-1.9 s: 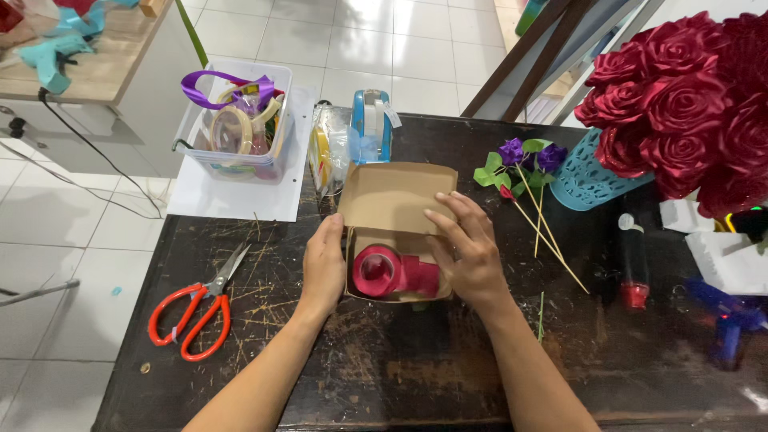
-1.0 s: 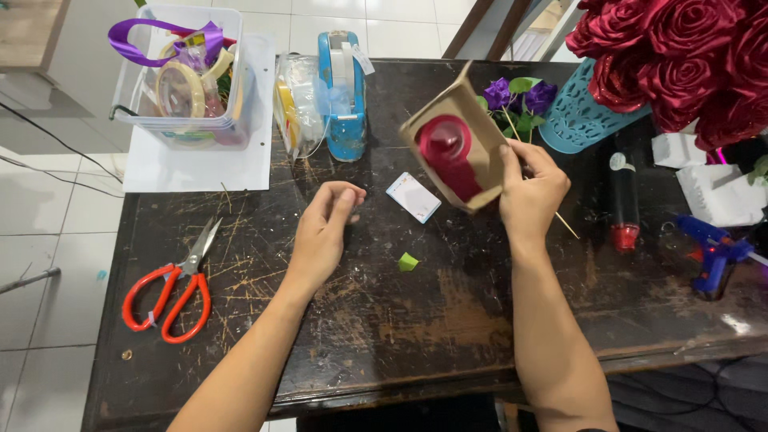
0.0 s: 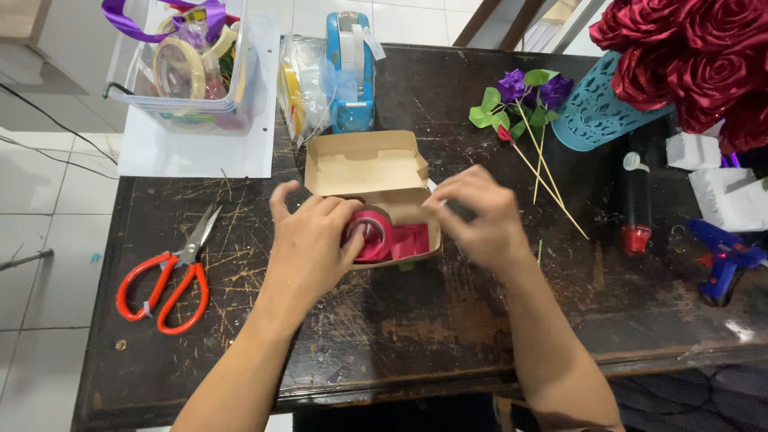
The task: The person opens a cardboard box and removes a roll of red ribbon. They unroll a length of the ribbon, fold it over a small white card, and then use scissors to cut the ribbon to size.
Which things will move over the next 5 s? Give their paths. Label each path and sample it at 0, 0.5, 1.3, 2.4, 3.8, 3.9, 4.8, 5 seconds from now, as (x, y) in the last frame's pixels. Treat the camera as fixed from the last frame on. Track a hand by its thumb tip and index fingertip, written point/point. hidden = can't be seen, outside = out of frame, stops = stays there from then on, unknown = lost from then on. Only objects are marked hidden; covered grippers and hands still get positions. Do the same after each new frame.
brown cardboard box: (373, 199) (386, 200) (377, 206) (353, 168) stops
roll of red satin ribbon: (368, 232) (373, 239) (361, 230) (326, 193) (322, 165) (331, 175) (371, 218) (374, 217)
small white card: (432, 187) (432, 187) (432, 187) (430, 190) (433, 178) (424, 197) (394, 267) (394, 267)
small strip of beige tape: hidden hidden hidden (359, 195) (350, 150) (357, 161) (403, 225) (410, 221)
left hand: (359, 229)/(360, 209) (356, 230)/(362, 213) (345, 225)/(345, 210) (307, 185)/(301, 170) (280, 170)/(299, 142) (287, 172)/(310, 142) (409, 264)/(380, 172) (409, 264)/(378, 177)
right hand: (427, 203)/(429, 205) (412, 235)/(421, 228) (416, 258)/(415, 247) (419, 208)/(437, 187) (422, 193)/(413, 182) (422, 209)/(428, 178) (380, 244)/(400, 206) (393, 236)/(405, 199)

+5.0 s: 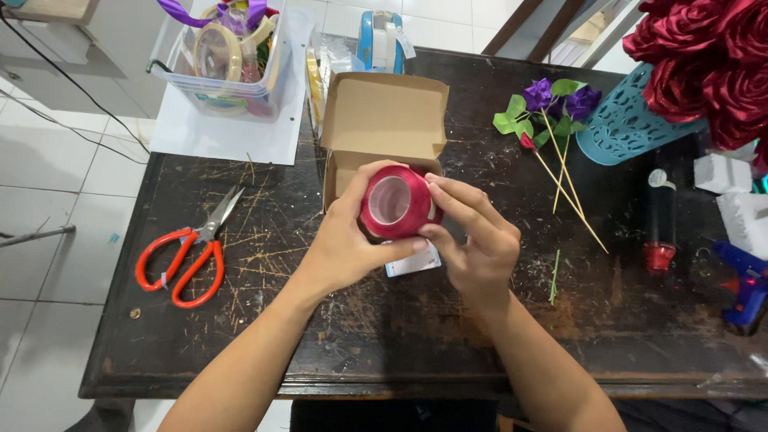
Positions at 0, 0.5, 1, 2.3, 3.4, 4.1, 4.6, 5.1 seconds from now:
roll of red satin ribbon: (397, 203) (393, 201) (392, 204) (391, 205) (392, 208) (389, 199) (392, 211) (393, 219)
left hand: (428, 253)/(404, 165) (425, 243)/(401, 169) (424, 242)/(402, 173) (425, 240)/(401, 179) (425, 242)/(396, 178) (417, 231)/(379, 170) (421, 243)/(398, 180) (418, 246)/(406, 182)
right hand: (415, 224)/(430, 188) (421, 210)/(424, 190) (422, 212)/(422, 196) (421, 219)/(421, 199) (426, 218)/(426, 199) (421, 210)/(424, 200) (445, 214)/(443, 216) (453, 211)/(452, 212)

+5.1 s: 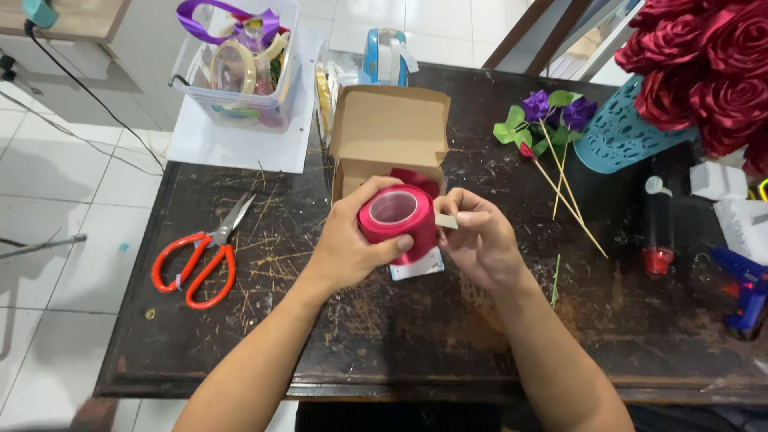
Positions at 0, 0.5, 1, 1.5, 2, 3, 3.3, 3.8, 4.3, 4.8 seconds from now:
roll of red satin ribbon: (398, 221) (341, 173) (302, 184) (300, 216) stops
small white card: (416, 263) (416, 263) (416, 263) (416, 263) (416, 263) (416, 263) (416, 263) (417, 268) (438, 239) (406, 222)
small strip of beige tape: (445, 221) (461, 195) (461, 201) (455, 205) (490, 185) (465, 170) (454, 165) stops
left hand: (422, 247)/(410, 188) (347, 176)/(334, 137) (326, 188)/(297, 173) (311, 151)/(310, 161) (407, 234)/(402, 230) (391, 216)/(389, 212) (367, 190)/(361, 184) (150, 141)/(185, 166) (381, 213)/(395, 217) (418, 237)/(425, 242)
right hand: (455, 215)/(454, 217) (474, 197)/(472, 200) (464, 197)/(466, 198) (456, 192)/(455, 191) (463, 181)/(476, 170) (484, 188)/(473, 175) (466, 199)/(461, 193) (419, 288)/(410, 250) (446, 222)/(442, 219) (417, 254)/(412, 247)

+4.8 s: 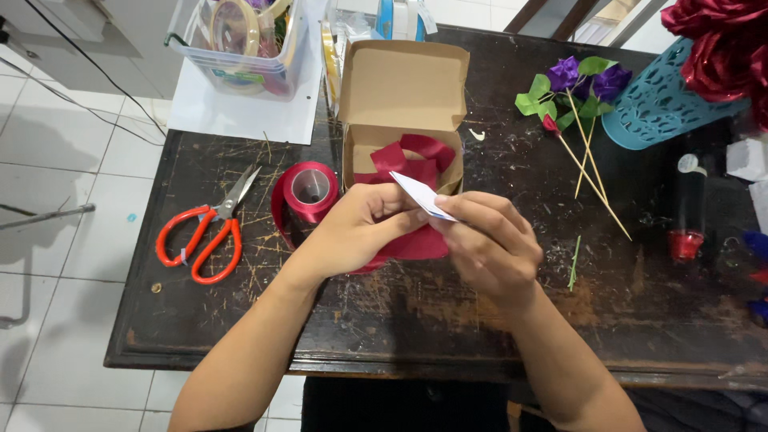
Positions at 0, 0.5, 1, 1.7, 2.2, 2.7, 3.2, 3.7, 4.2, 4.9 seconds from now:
brown cardboard box: (403, 124) (403, 124) (403, 124) (482, 104) (490, 115) stops
roll of red satin ribbon: (311, 191) (311, 191) (309, 182) (378, 193) (395, 145) (376, 132) (375, 142) stops
small white card: (422, 196) (479, 192) (448, 242) (518, 208) (527, 192) (454, 275) (463, 265) (466, 260) (467, 203) (439, 206)
left hand: (435, 213)/(442, 218) (418, 205)/(425, 183) (321, 203)/(306, 155) (375, 195)/(375, 152) (404, 138)/(376, 121) (377, 121)/(354, 109) (434, 251)/(424, 226) (413, 255)/(420, 232) (401, 192)/(408, 198) (432, 227)/(422, 188)
right hand: (434, 231)/(428, 223) (495, 187)/(494, 184) (454, 204)/(447, 230) (534, 162)/(531, 173) (541, 142)/(549, 167) (426, 265)/(398, 227) (437, 244)/(432, 235) (444, 244)/(437, 232) (476, 183)/(489, 160) (451, 195)/(449, 165)

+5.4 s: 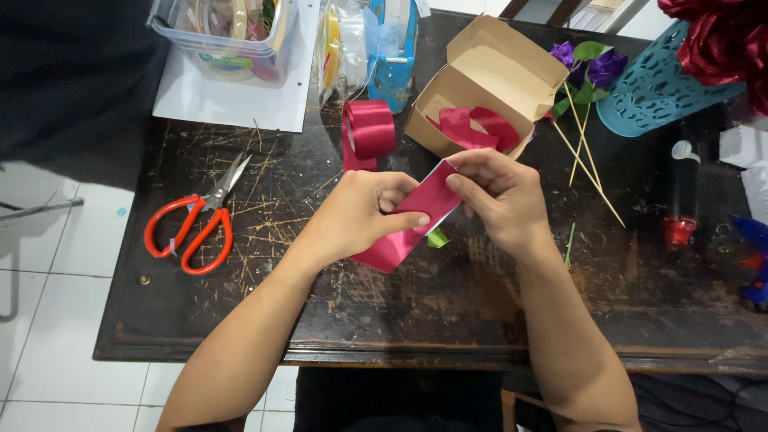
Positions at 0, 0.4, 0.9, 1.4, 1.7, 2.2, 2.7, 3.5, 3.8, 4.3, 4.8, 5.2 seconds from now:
small white card: (432, 196) (433, 193) (436, 192) (444, 185) (453, 181) (456, 189) (435, 230) (430, 179) (431, 182) (434, 180) (430, 152) (439, 157)
left hand: (428, 227)/(429, 203) (425, 223)/(424, 200) (422, 219)/(423, 197) (432, 223)/(429, 195) (436, 222)/(437, 195) (440, 225)/(442, 205) (424, 208)/(426, 174) (403, 198)/(407, 179) (409, 206)/(412, 184) (412, 207)/(414, 184) (412, 190)/(407, 166) (421, 190)/(416, 169)
right hand: (448, 178)/(446, 159) (453, 173)/(451, 159) (457, 167)/(458, 156) (476, 156)/(478, 150) (482, 151)/(484, 146) (476, 159)/(478, 154) (437, 194)/(437, 176) (471, 153)/(474, 145) (469, 157)/(469, 151) (471, 155)/(470, 152) (435, 176)/(440, 179) (441, 173)/(441, 172)

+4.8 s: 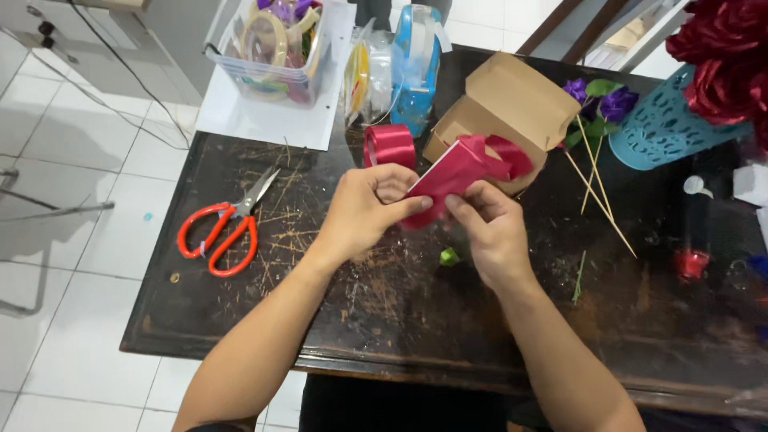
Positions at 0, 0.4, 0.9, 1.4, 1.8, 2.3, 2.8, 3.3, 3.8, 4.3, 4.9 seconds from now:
small white card: (446, 175) (455, 181) (461, 175) (463, 174) (467, 175) (462, 180) (443, 205) (441, 208) (434, 208) (454, 190) (457, 193)
left hand: (428, 209)/(425, 187) (437, 209)/(433, 190) (438, 211)/(437, 186) (439, 210)/(442, 190) (441, 209)/(444, 197) (439, 211)/(438, 194) (434, 212)/(446, 209) (437, 212)/(438, 208) (436, 214)/(436, 205) (433, 212)/(436, 200) (442, 216)/(442, 194)
right hand: (450, 198)/(455, 201) (456, 195)/(456, 195) (464, 193)/(470, 195) (467, 194)/(471, 194) (470, 193)/(473, 194) (463, 198)/(465, 197) (458, 215)/(460, 216) (465, 195)/(462, 190) (466, 199)/(461, 200) (498, 177)/(493, 180) (495, 178)/(491, 179)

